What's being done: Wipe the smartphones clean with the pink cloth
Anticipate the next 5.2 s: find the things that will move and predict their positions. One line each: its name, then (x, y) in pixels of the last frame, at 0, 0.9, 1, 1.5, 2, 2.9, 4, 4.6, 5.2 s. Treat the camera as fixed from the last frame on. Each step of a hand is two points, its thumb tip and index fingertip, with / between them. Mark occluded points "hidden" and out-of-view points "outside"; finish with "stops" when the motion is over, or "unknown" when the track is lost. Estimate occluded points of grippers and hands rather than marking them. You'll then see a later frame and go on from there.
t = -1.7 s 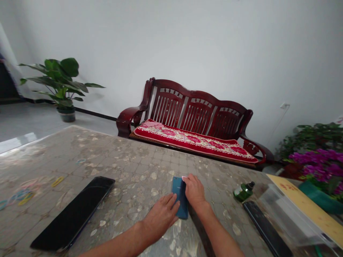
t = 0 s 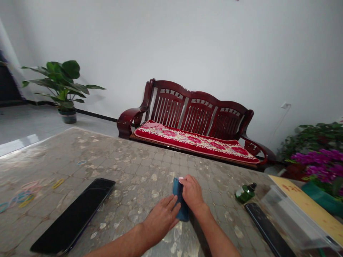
small pink cloth: (181, 179) (183, 180) (183, 181) (184, 180) (183, 185) (175, 183) (172, 184) (174, 182) (176, 185)
right hand: (185, 184)/(178, 184) (187, 185)/(180, 184) (187, 186)/(181, 185) (189, 186)/(182, 185) (189, 192)/(181, 191) (180, 188)/(174, 190) (179, 187)/(171, 188) (180, 186)/(172, 187) (181, 188)/(175, 191)

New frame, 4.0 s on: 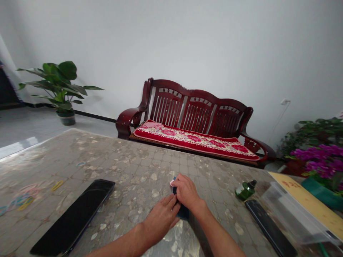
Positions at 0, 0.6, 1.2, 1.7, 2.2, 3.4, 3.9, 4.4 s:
small pink cloth: (172, 183) (174, 181) (176, 184) (176, 185) (178, 184) (183, 184) (183, 183) (179, 184)
right hand: (179, 186)/(171, 187) (180, 186)/(173, 186) (182, 187)/(176, 190) (181, 188)/(175, 192) (183, 189)/(177, 190) (188, 189)/(181, 188) (188, 190)/(181, 189) (184, 189)/(178, 190)

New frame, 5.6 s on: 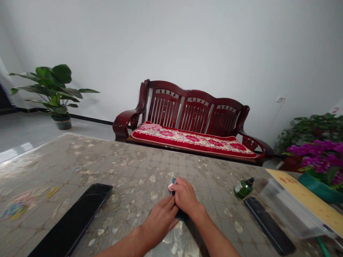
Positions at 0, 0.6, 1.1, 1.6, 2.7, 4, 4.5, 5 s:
small pink cloth: (171, 187) (170, 190) (171, 189) (172, 188) (178, 187) (179, 193) stops
left hand: (177, 222)/(181, 208) (177, 222)/(181, 207) (177, 220)/(181, 207) (177, 221)/(181, 206) (177, 219)/(180, 206) (174, 220)/(181, 205) (172, 205)/(178, 207) (166, 190)/(180, 185)
right hand: (176, 189)/(169, 192) (175, 192)/(170, 197) (176, 190)/(170, 194) (177, 190)/(170, 193) (182, 190)/(176, 192) (186, 200)/(177, 196) stops

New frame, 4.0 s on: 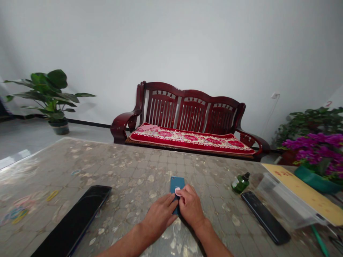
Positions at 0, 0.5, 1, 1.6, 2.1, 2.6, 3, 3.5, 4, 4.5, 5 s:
small pink cloth: (177, 191) (178, 191) (178, 190) (178, 190) (181, 189) (178, 191) (190, 188) (189, 189) (189, 189) (189, 189) (179, 192)
left hand: (173, 218)/(179, 203) (171, 203)/(177, 204) (164, 189)/(179, 183) (165, 189)/(184, 183) (163, 200)/(168, 187) (170, 207)/(169, 194) (170, 208)/(169, 194) (170, 206)/(169, 193) stops
right hand: (184, 197)/(175, 194) (183, 197)/(175, 194) (184, 197)/(176, 194) (183, 197)/(176, 194) (187, 196)/(179, 193) (184, 197)/(176, 194) (195, 193)/(187, 189) (192, 195)/(185, 193) (192, 195)/(185, 194) (193, 195)/(185, 192) (184, 199)/(177, 198)

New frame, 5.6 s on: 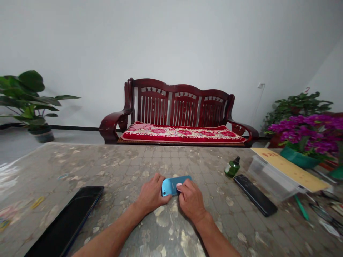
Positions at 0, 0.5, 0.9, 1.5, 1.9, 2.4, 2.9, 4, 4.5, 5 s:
small pink cloth: (179, 186) (184, 185) (186, 184) (187, 184) (182, 187) (181, 186) (183, 182) (189, 178) (188, 180) (189, 181)
right hand: (184, 192)/(178, 191) (189, 190)/(182, 189) (192, 190)/(184, 188) (191, 190)/(183, 189) (188, 193)/(180, 192) (186, 192)/(179, 191) (187, 188)/(180, 186) (193, 184)/(185, 181) (193, 187)/(186, 184) (194, 187)/(186, 184)

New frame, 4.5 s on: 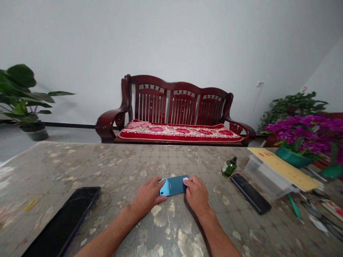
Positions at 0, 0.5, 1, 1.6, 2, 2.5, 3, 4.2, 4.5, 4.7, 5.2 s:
blue smartphone: (174, 186) (174, 185) (175, 180) (176, 177) (173, 177) (168, 179) (163, 175) (165, 180) (167, 184) (168, 185) (171, 189)
small pink cloth: (185, 180) (187, 181) (176, 180) (193, 174) (189, 178) (186, 185) (176, 191) (163, 190) (170, 179) (166, 185) (172, 174)
left hand: (163, 197)/(167, 183) (162, 197)/(167, 185) (165, 186)/(167, 183) (164, 183)/(163, 184) (161, 178)/(158, 184) (160, 159)/(159, 172) (147, 164)/(162, 156) (152, 170)/(169, 166) (159, 171)/(180, 175) (161, 171)/(180, 176) (164, 174)/(179, 175)
right hand: (190, 186)/(183, 183) (191, 186)/(184, 183) (181, 187)/(173, 181) (194, 177)/(189, 170) (189, 178)/(186, 173) (184, 179)/(185, 184) (173, 181)/(174, 187) (167, 197)/(158, 194) (170, 186)/(166, 183) (168, 190)/(162, 187) (174, 180)/(168, 178)

